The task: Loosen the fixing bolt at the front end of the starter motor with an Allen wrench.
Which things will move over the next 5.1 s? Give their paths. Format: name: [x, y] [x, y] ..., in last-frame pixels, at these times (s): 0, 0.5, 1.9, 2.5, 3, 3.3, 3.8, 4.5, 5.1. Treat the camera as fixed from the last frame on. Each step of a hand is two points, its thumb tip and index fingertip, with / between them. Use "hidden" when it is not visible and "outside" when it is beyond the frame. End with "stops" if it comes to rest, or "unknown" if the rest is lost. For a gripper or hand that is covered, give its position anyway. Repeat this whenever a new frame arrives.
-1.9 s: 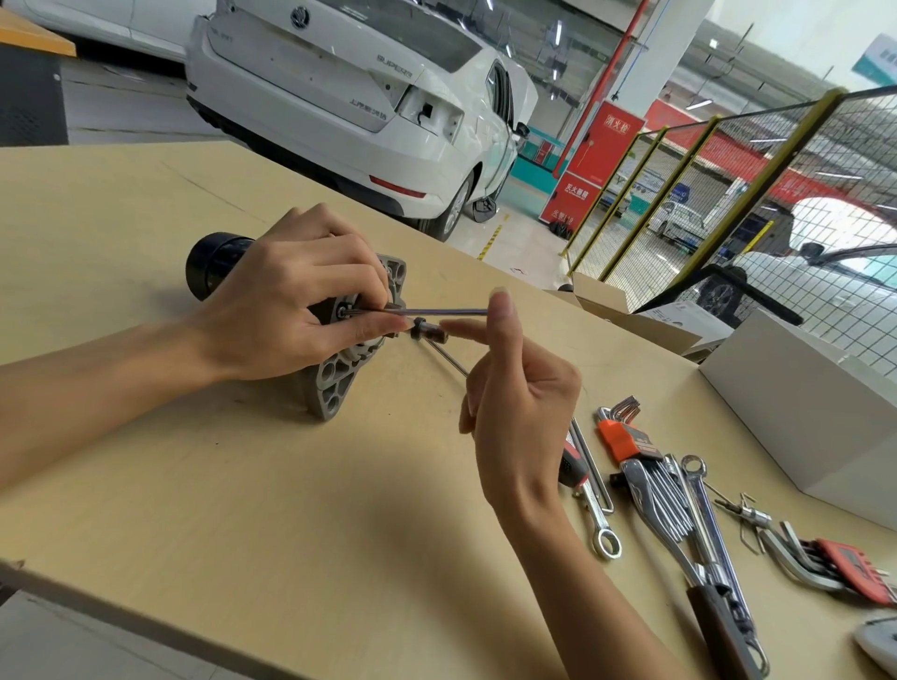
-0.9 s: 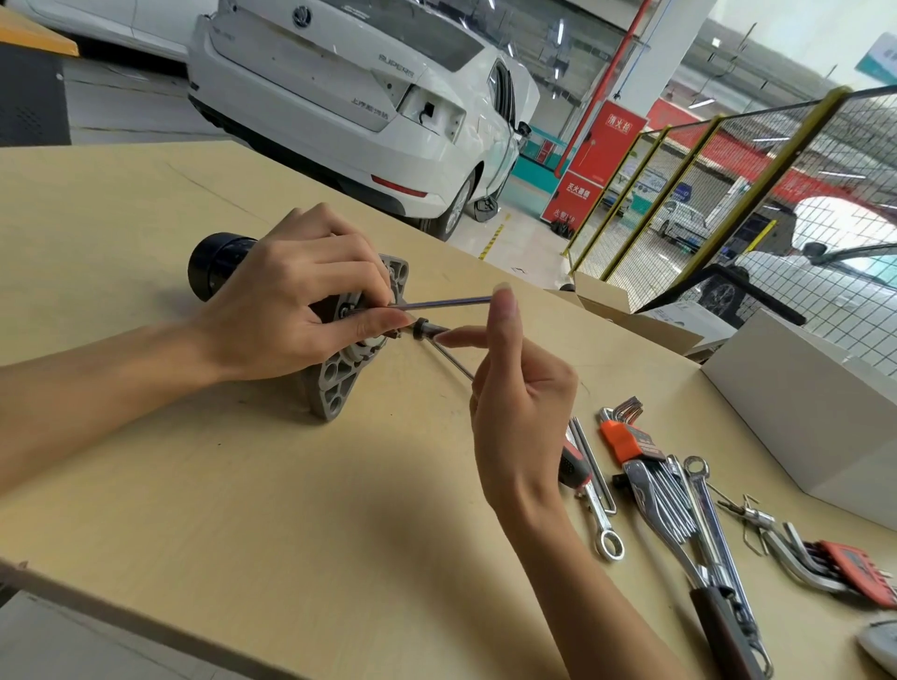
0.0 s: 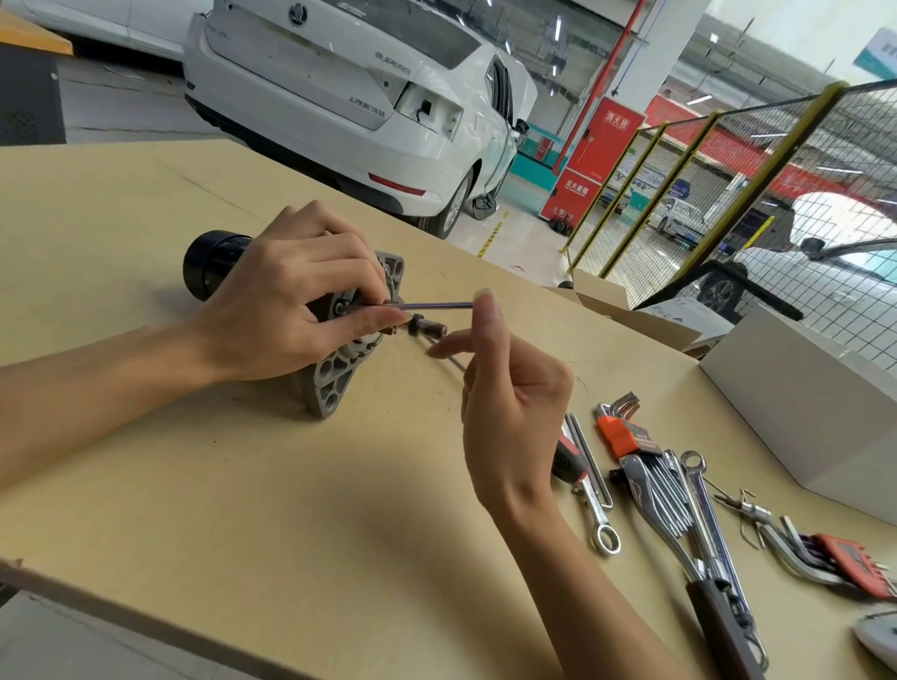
silver L-shaped Allen wrench: [436, 306] [441, 323] [439, 322] [438, 309] [436, 323] [433, 322] [430, 308] [429, 325] [433, 312]
right hand: [489, 298]/[425, 354] [484, 320]/[438, 344] [488, 311]/[443, 330] [485, 308]/[428, 340] [482, 302]/[422, 336] [468, 307]/[434, 333] [485, 309]/[422, 353] [480, 313]/[438, 340] [485, 308]/[426, 366]

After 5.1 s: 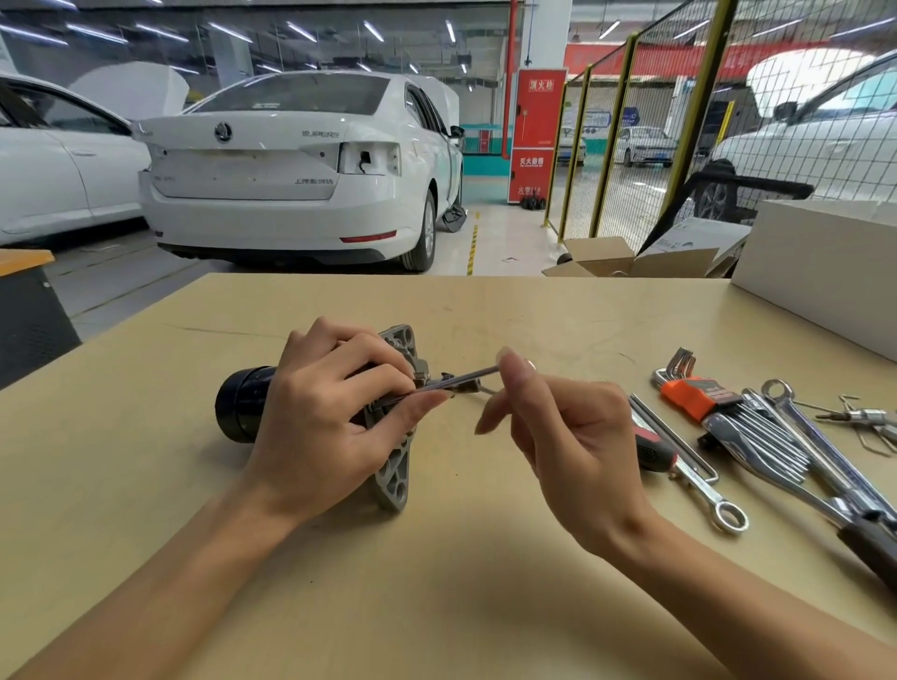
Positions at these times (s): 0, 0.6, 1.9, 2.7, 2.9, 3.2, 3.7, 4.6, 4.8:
right hand: [511, 356]/[477, 430] [511, 368]/[479, 388] [512, 359]/[482, 393] [507, 351]/[468, 420] [505, 359]/[470, 406] [504, 363]/[483, 396] [516, 361]/[501, 448] [501, 357]/[475, 372] [500, 362]/[466, 389]

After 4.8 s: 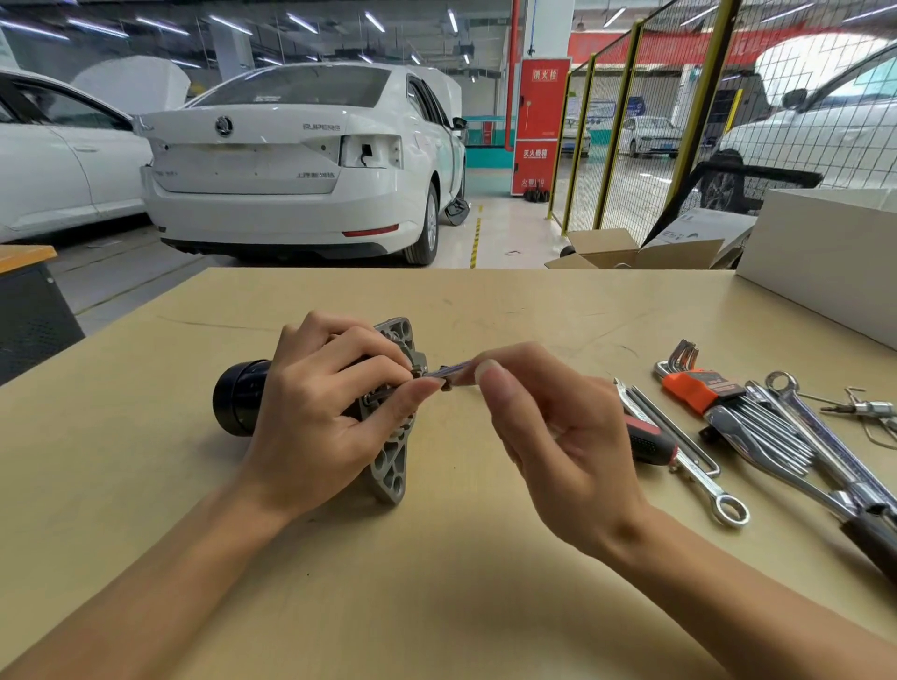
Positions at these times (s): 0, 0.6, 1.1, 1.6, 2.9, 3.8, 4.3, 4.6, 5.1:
right hand: [493, 354]/[460, 382] [502, 337]/[479, 392] [499, 348]/[462, 388] [497, 344]/[461, 414] [495, 338]/[467, 416] [510, 343]/[476, 427] [497, 350]/[464, 357] [496, 353]/[473, 420] [502, 341]/[463, 398]

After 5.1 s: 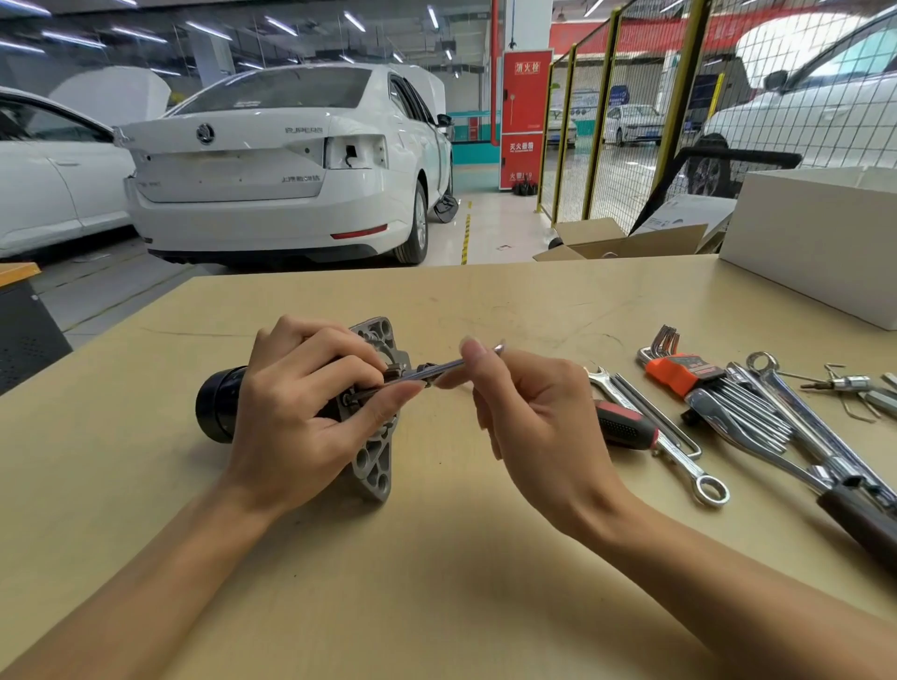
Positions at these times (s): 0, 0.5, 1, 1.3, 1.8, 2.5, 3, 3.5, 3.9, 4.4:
right hand: [472, 335]/[440, 394] [464, 358]/[437, 364] [469, 332]/[432, 394] [473, 341]/[434, 377] [468, 338]/[450, 429] [467, 343]/[443, 355] [476, 336]/[448, 412] [457, 343]/[426, 407] [472, 324]/[459, 448] [472, 319]/[464, 414]

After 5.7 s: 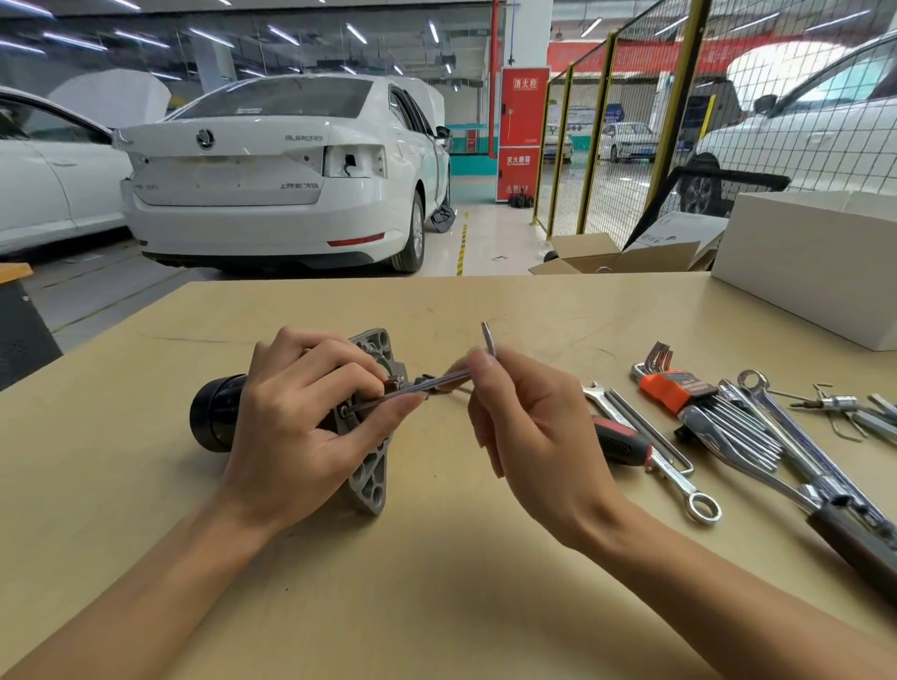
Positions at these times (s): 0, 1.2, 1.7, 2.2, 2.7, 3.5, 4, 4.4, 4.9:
right hand: [477, 346]/[451, 399] [489, 331]/[458, 388] [478, 354]/[452, 366] [487, 346]/[476, 409] [490, 344]/[446, 378] [483, 344]/[463, 394] [471, 361]/[444, 358] [485, 345]/[448, 407] [490, 339]/[441, 383]

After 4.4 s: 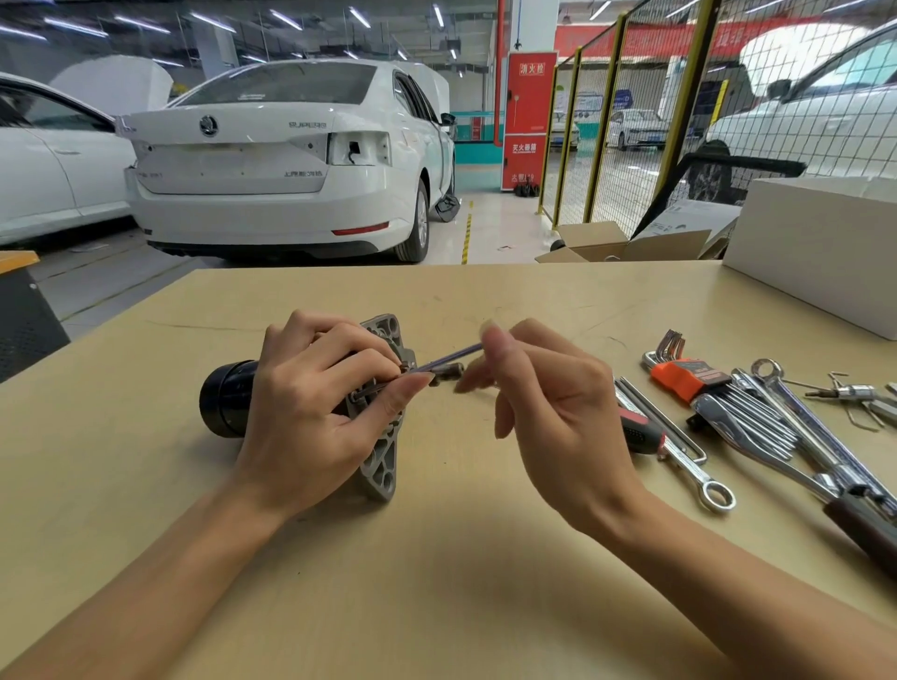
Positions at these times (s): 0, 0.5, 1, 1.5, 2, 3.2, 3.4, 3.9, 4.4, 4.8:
right hand: [499, 329]/[460, 393] [504, 324]/[453, 369] [496, 325]/[462, 368] [486, 339]/[462, 348] [503, 315]/[475, 402] [504, 325]/[456, 367] [502, 324]/[454, 364] [490, 324]/[471, 389] [479, 342]/[459, 366] [501, 322]/[457, 381]

